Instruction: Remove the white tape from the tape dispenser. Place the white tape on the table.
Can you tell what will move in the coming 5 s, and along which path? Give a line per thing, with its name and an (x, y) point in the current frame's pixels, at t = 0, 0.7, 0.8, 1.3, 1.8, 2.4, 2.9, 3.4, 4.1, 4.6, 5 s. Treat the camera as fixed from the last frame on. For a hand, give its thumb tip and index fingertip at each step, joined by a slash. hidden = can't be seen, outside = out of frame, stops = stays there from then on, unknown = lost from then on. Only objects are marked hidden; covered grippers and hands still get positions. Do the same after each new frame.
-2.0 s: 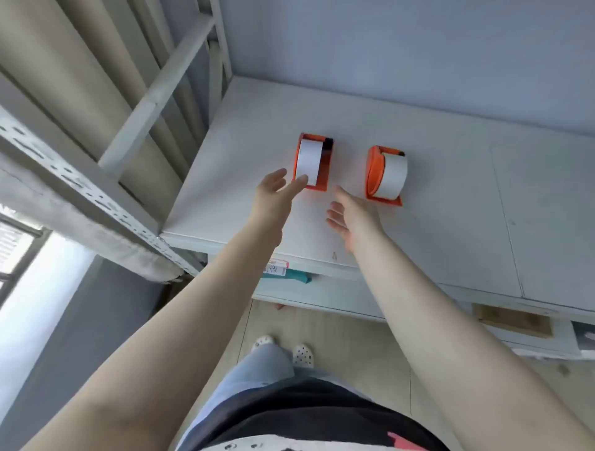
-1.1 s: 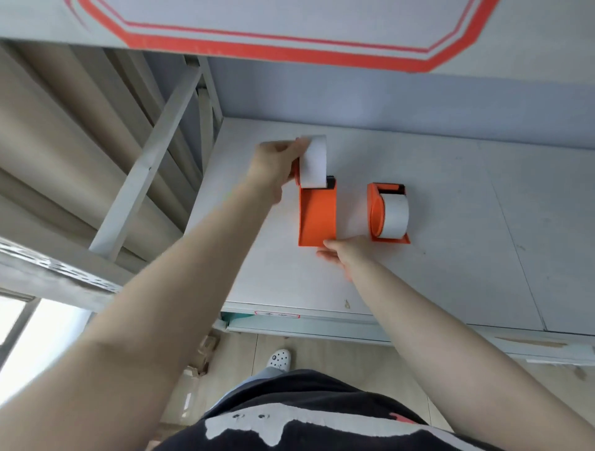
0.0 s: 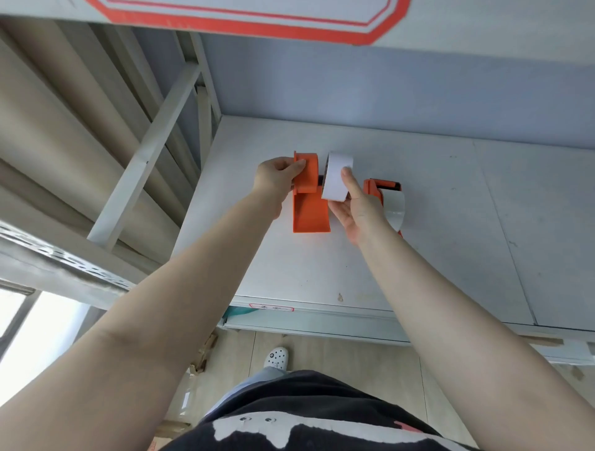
white tape roll: (337, 177) (346, 240) (344, 254) (367, 379) outside outside outside outside outside outside outside
left hand: (304, 164)/(304, 168) (334, 232)/(314, 231) (329, 247)/(316, 244) (345, 368)/(345, 361) outside outside outside outside outside outside outside
right hand: (338, 172)/(334, 184) (324, 253)/(346, 234) (333, 271)/(358, 243) (392, 396)/(386, 392) outside outside outside outside outside outside outside

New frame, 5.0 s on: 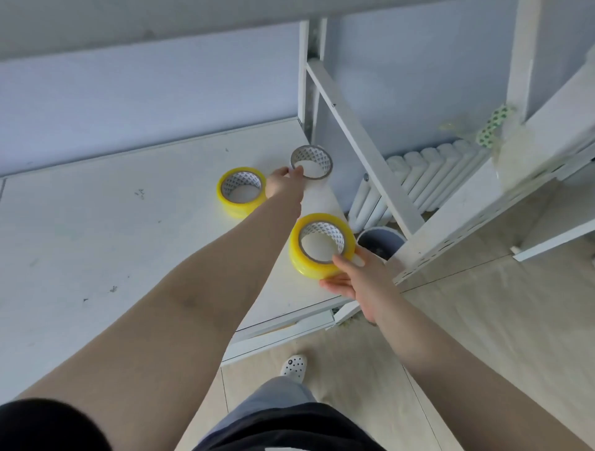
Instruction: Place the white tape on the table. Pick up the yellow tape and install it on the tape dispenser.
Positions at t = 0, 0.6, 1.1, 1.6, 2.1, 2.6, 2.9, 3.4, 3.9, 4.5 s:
white tape roll: (311, 165) (306, 176) (306, 184) (306, 184) hidden hidden hidden hidden hidden hidden
yellow tape roll: (322, 245) (330, 257) (285, 293) outside outside outside outside outside outside outside
left hand: (301, 165)/(299, 168) (295, 181)/(287, 194) (279, 321)/(284, 305) outside outside outside outside outside outside outside
right hand: (331, 254)/(335, 243) (341, 267)/(346, 256) (303, 309)/(297, 311) outside outside outside outside outside outside outside

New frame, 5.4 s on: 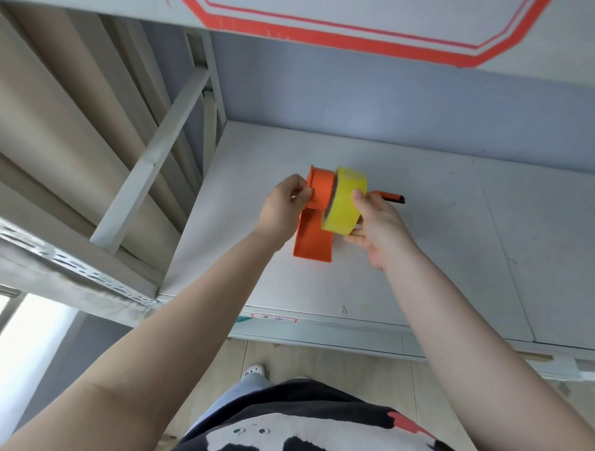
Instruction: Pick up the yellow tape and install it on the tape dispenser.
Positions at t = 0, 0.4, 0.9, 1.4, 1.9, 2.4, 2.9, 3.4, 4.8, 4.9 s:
orange tape dispenser: (315, 214) (313, 224) (307, 237) (308, 237) (311, 244) (312, 244) (311, 249) (309, 248) (265, 245) (258, 245)
yellow tape roll: (345, 201) (329, 204) (312, 209) (311, 223) (302, 237) (302, 243) (300, 253) (298, 254) (234, 250) (224, 251)
left hand: (308, 192)/(307, 199) (307, 208)/(301, 218) (301, 196)/(312, 211) (305, 215)/(317, 216) (310, 212)/(302, 239) (312, 217)/(305, 234) (306, 224)/(298, 240) (301, 222)/(302, 242) (234, 230)/(242, 243) (219, 235)/(230, 246)
right hand: (352, 189)/(346, 200) (336, 186)/(331, 194) (313, 194)/(313, 206) (319, 196)/(324, 189) (313, 206)/(319, 209) (310, 206)/(321, 221) (330, 230)/(331, 242) (334, 213)/(336, 224) (354, 161)/(353, 168) (364, 157)/(363, 163)

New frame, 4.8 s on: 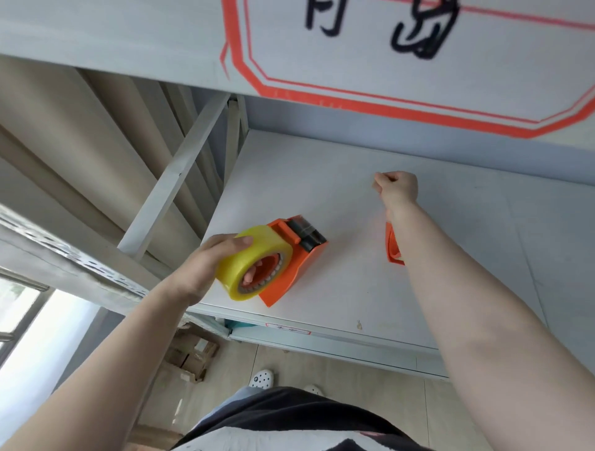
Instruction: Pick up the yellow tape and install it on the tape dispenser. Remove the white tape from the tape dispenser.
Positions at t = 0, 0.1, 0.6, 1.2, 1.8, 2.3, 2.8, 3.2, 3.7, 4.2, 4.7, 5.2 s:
orange tape dispenser: (284, 258) (277, 258) (269, 205) (307, 177) (313, 186) (320, 212) (320, 220) (319, 220) (320, 214) stops
orange tape dispenser: (395, 242) (395, 242) (395, 242) (395, 242) (395, 242) (395, 242) (395, 242) (395, 242) (395, 242) (395, 242) (413, 237) (410, 248)
yellow tape roll: (254, 262) (244, 263) (236, 211) (291, 181) (302, 191) (315, 218) (315, 224) (316, 224) (313, 219) stops
left hand: (255, 244)/(261, 255) (241, 249)/(249, 258) (209, 185)/(238, 192) (292, 159)/(299, 170) (306, 175)/(312, 181) (319, 202)/(325, 206) (324, 205)/(325, 215) (321, 201)/(318, 211) (321, 208)/(300, 195) (422, 258)/(402, 243) (411, 257)/(404, 255) (426, 240)/(407, 246)
right hand: (375, 175)/(374, 181) (386, 170)/(384, 177) (344, 223)/(342, 230) (290, 246)/(288, 239) (313, 254)/(303, 253) (301, 258)/(298, 260) (302, 264)/(293, 266) (301, 269)/(293, 271) (375, 267)/(367, 270) (433, 260)/(430, 266) (417, 263)/(418, 268) (410, 276)/(414, 281)

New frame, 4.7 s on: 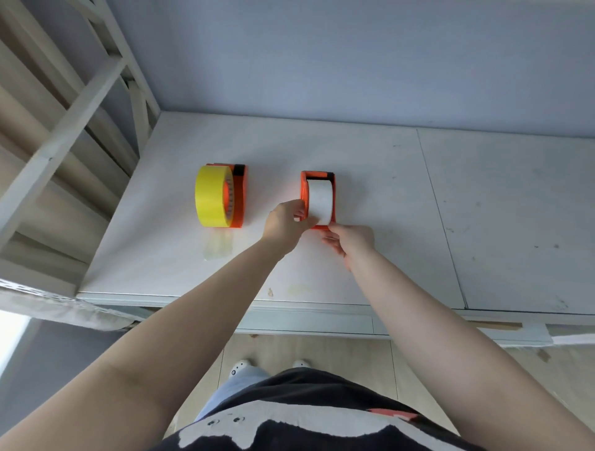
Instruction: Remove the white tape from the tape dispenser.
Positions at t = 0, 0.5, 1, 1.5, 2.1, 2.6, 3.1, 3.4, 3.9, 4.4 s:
orange tape dispenser: (318, 199) (316, 210) (311, 194) stops
white tape roll: (320, 202) (320, 193) (317, 155) (314, 155) (334, 154) (346, 180) (329, 204) (286, 259) (370, 362) outside
left hand: (314, 218)/(310, 218) (319, 197)/(307, 207) (316, 149)/(314, 152) (311, 157)/(308, 156) (306, 155)/(308, 152) (311, 157)/(295, 146) (306, 187)/(297, 187) (281, 252)/(287, 249) (357, 348)/(365, 357) outside
right hand: (328, 224)/(327, 229) (322, 238)/(325, 242) (321, 238)/(324, 242) (324, 160)/(323, 170) (333, 155)/(335, 169) (347, 180)/(346, 193) (330, 210)/(329, 220) (294, 275)/(301, 266) (396, 375)/(389, 372) outside

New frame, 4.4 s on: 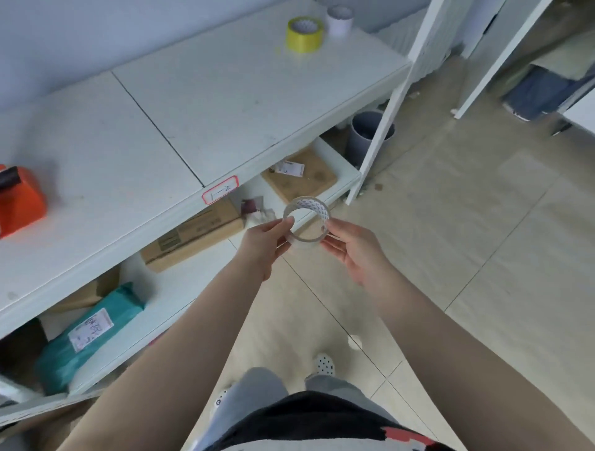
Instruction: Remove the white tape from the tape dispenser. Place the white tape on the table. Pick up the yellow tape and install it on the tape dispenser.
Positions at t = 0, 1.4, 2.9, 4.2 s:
white tape roll: (306, 221) (364, 48) (314, 29) (314, 29)
yellow tape roll: (305, 34) (305, 34) (302, 29) (311, 92)
left hand: (294, 220)/(294, 224) (363, 28)/(361, 39) (303, 12)/(292, 19) (323, 71)/(315, 70)
right hand: (326, 223)/(323, 222) (385, 30)/(381, 39) outside (331, 63)/(317, 83)

